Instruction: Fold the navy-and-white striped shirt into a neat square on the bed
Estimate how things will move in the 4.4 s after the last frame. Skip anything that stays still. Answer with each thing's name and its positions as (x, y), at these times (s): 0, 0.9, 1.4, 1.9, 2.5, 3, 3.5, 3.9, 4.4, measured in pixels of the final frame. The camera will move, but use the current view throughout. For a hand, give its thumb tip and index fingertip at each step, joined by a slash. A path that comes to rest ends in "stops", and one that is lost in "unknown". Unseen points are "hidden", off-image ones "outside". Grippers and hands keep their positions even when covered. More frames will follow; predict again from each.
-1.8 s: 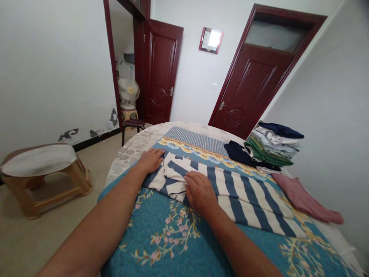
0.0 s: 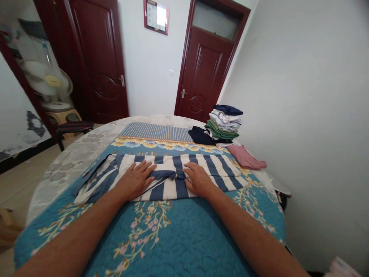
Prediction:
navy-and-white striped shirt: (168, 175) (170, 174) (172, 174) (169, 176) (156, 166) (165, 160) (167, 161) stops
left hand: (154, 177)/(157, 166) (155, 180)/(157, 167) (152, 178)/(156, 167) (153, 178)/(156, 168) (175, 179)/(179, 172) (176, 167)/(177, 166) (177, 171)/(178, 172) (177, 171)/(178, 171) (179, 174)/(179, 170)
right hand: (185, 180)/(180, 170) (194, 171)/(191, 171) (195, 172)/(193, 170) (211, 171)/(216, 176) (191, 183)/(190, 182) (180, 180)/(180, 168) (185, 167)/(185, 160) (209, 166)/(209, 162) (226, 163)/(227, 158)

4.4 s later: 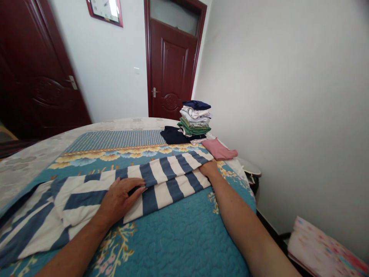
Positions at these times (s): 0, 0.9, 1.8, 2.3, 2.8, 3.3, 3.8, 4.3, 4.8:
navy-and-white striped shirt: (133, 174) (145, 181) (127, 193) (129, 190) (143, 188) (130, 190) stops
left hand: (144, 188)/(146, 183) (142, 192)/(144, 178) (120, 186)/(116, 176) (123, 184)/(115, 175) (138, 184)/(141, 172) unknown
right hand: (200, 161)/(201, 156) (205, 161)/(209, 161) (207, 161)/(210, 162) stops

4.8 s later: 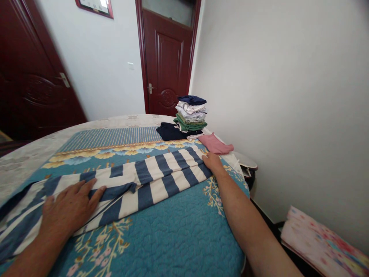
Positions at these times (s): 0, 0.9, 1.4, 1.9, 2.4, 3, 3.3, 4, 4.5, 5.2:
navy-and-white striped shirt: (126, 189) (125, 190) (114, 193) (108, 195) (107, 197) (107, 197) (106, 197) (101, 198) (97, 197) (95, 199)
left hand: (102, 188)/(95, 180) (101, 188)/(95, 181) (100, 189)/(95, 181) (99, 189)/(95, 182) (99, 189)/(95, 182) (99, 190)/(95, 183) (97, 190)/(93, 182) (158, 211)/(164, 194) (155, 213)/(164, 201) unknown
right hand: (204, 156)/(206, 158) (203, 159)/(203, 162) (194, 150)/(194, 151) (161, 172)/(162, 169) (148, 176)/(153, 174) (145, 188)/(152, 183) (141, 194)/(150, 186) (158, 172)/(162, 161) (156, 160)/(162, 153) (174, 187)/(178, 171)

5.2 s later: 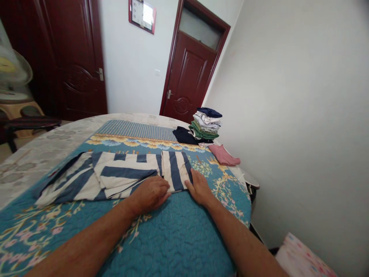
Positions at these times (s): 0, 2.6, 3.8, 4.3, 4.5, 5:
navy-and-white striped shirt: (126, 175) (153, 172) (155, 167) (152, 165) stops

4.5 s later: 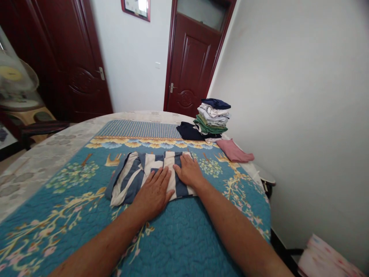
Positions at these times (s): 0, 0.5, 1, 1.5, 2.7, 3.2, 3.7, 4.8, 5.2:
navy-and-white striped shirt: (152, 169) (151, 168) (156, 168) (163, 176) (136, 176) (132, 176) (131, 177) (139, 177) (140, 176)
left hand: (173, 191)/(172, 173) (173, 191)/(170, 172) (172, 193)/(167, 174) (127, 171)/(129, 165) (122, 180)/(123, 175) (126, 177)/(121, 178) unknown
right hand: (174, 166)/(179, 157) (181, 153)/(184, 152) (190, 181)/(197, 168) (195, 167)/(196, 172) (121, 169)/(129, 159) (146, 179)/(142, 170) (135, 221)/(135, 195) (152, 156)/(150, 155) (164, 158)/(161, 153)

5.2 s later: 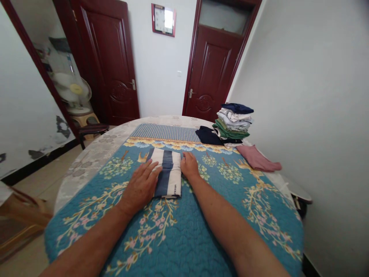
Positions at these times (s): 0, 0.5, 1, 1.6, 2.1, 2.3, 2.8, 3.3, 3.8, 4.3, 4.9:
navy-and-white striped shirt: (165, 172) (162, 164) (161, 160) (189, 177) (186, 178) (180, 174) (178, 164) (189, 171) (187, 172) stops
left hand: (157, 180)/(163, 169) (169, 193)/(165, 168) (147, 157)/(152, 150) (165, 163)/(177, 166) (183, 174)/(182, 168) (174, 168)/(172, 162) (158, 157)/(165, 153) (169, 166)/(169, 169) (173, 168)/(171, 175) (171, 172)/(168, 178) (180, 169)/(174, 156)
right hand: (185, 158)/(182, 153) (177, 177)/(174, 164) (185, 164)/(193, 148) (208, 165)/(206, 163) (202, 148)/(197, 153) (204, 159)/(197, 163) (197, 163)/(197, 157) (213, 164)/(209, 163) (205, 166)/(204, 166) (206, 168)/(205, 170) (200, 167)/(200, 159)

